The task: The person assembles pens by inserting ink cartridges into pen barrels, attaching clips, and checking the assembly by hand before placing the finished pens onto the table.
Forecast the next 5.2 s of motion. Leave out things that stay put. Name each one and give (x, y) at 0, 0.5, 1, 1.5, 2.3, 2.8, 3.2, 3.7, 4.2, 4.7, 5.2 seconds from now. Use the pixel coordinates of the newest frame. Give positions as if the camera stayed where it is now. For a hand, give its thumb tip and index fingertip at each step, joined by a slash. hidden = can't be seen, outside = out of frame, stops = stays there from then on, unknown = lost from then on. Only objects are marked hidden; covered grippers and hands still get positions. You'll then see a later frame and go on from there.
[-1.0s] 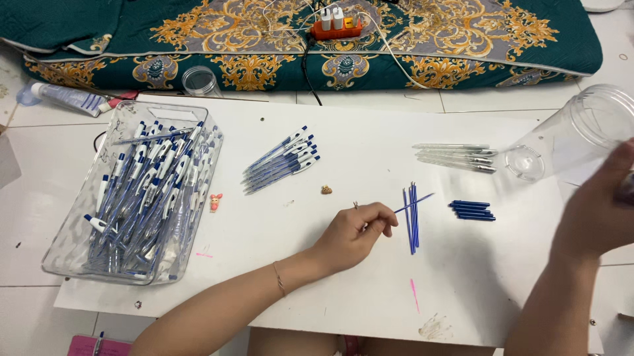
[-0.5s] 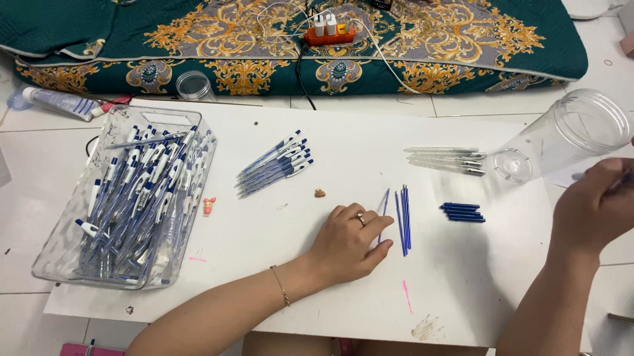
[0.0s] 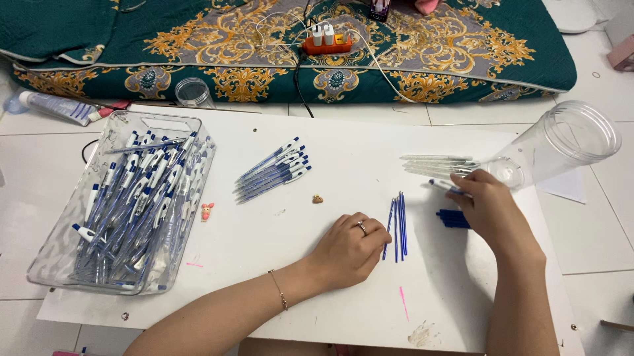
blue and white click pen: (466, 194) (464, 192) (466, 186) (466, 183) (418, 270) (394, 271) (429, 228) (422, 206) (421, 210) (407, 228) (478, 190)
blue and white click pen: hidden hidden hidden (269, 190) (356, 216) (356, 215) (360, 220) (352, 219) (344, 219) (337, 220) (330, 207)
clear empty pen barrel: (454, 188) (444, 188) (444, 180) stops
dark blue pen plunger: hidden hidden hidden hidden hidden hidden hidden hidden (389, 209) (384, 212) (445, 190)
left hand: (376, 245)/(384, 244) (364, 249)/(391, 243) (363, 250)/(390, 233) (319, 196)/(293, 177) (359, 218)/(372, 194) (362, 218)/(373, 196) (362, 222)/(381, 196) (361, 215)/(378, 202) (361, 213)/(383, 201) (368, 217)/(363, 215) (343, 210)/(363, 197)
right hand: (454, 194)/(451, 179) (454, 192)/(450, 190) (462, 191)/(454, 177) (459, 182)/(452, 167) (383, 264)/(386, 239) (368, 258)/(370, 246) (416, 205)/(406, 196) (396, 203)/(398, 193) (406, 202)/(403, 206) (398, 208)/(383, 208) (465, 192)/(463, 186)

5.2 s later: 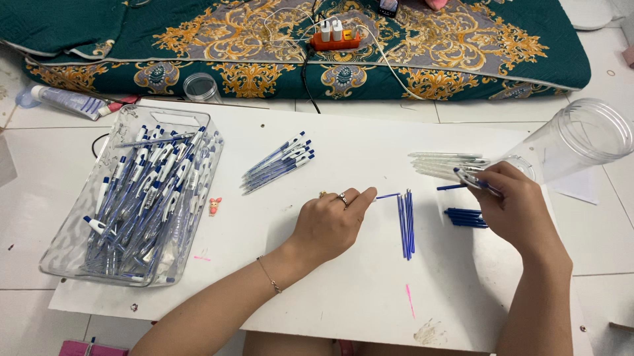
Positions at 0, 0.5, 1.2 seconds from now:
blue and white click pen: (487, 187) (488, 202) (492, 199)
blue and white click pen: (337, 202) (344, 202) (375, 196)
dark blue pen plunger: (453, 187) (467, 205) (465, 210)
left hand: (349, 205)/(370, 192) (347, 206)/(382, 194) (353, 184)/(354, 180)
right hand: (473, 190)/(472, 183) (484, 205)/(480, 200) (476, 198)/(467, 182)

